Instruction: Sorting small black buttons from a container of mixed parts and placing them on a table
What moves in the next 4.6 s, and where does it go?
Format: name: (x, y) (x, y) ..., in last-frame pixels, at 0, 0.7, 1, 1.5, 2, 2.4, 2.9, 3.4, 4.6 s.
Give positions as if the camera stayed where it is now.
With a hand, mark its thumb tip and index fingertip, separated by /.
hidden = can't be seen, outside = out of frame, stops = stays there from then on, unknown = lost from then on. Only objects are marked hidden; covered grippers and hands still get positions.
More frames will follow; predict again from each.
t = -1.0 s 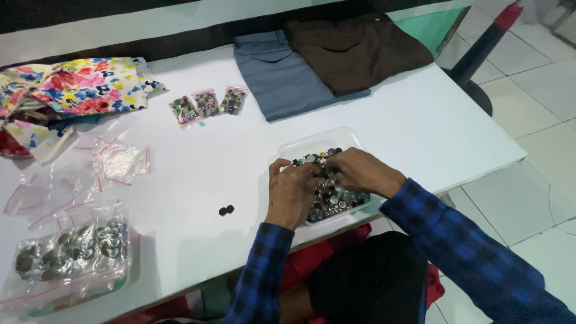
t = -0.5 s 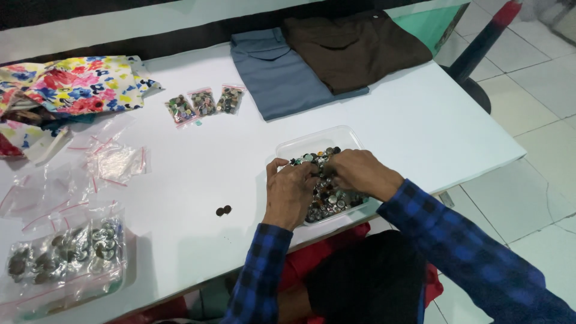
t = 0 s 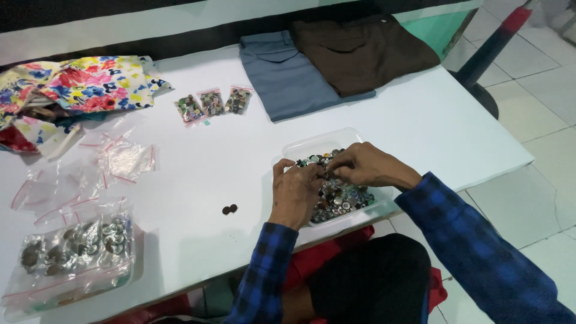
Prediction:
small black button: hidden (324, 166) (264, 187) (234, 217) (234, 214) (234, 212) (233, 213) (233, 213) (238, 214)
left hand: (322, 183)/(322, 176) (317, 173)/(319, 170) (264, 197)/(259, 196) (224, 225)/(224, 222) (227, 225)/(215, 210) (229, 222)/(224, 209) (228, 222)/(223, 210) (228, 222)/(224, 212) (229, 223)/(219, 209)
right hand: (338, 172)/(326, 171) (331, 170)/(320, 161) (270, 188)/(258, 184) (237, 219)/(235, 212) (236, 218)/(234, 201) (237, 218)/(234, 205) (236, 218)/(234, 206) (235, 218)/(235, 207) (237, 217)/(239, 200)

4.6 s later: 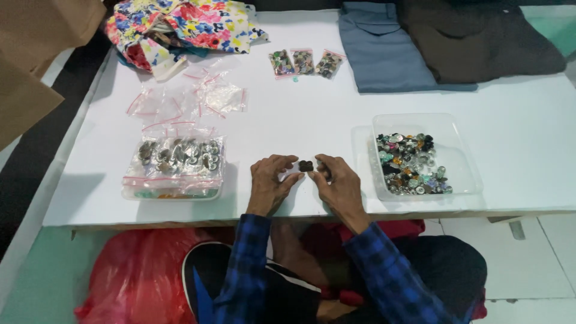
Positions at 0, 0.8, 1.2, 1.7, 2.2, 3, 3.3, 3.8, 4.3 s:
left hand: (303, 175)/(297, 160) (406, 168)/(405, 166) (392, 161)/(401, 161) (404, 154)/(409, 149) (413, 155)/(420, 149) (412, 146)/(427, 139) (408, 147)/(421, 138) (408, 148)/(420, 143) (409, 150)/(417, 147)
right hand: (312, 172)/(317, 157) (424, 190)/(409, 192) (442, 156)/(434, 158) (435, 156)/(426, 157) (441, 154)/(437, 151) (422, 151)/(411, 146) (431, 143)/(418, 143) (449, 172)/(438, 164) (450, 178)/(446, 178)

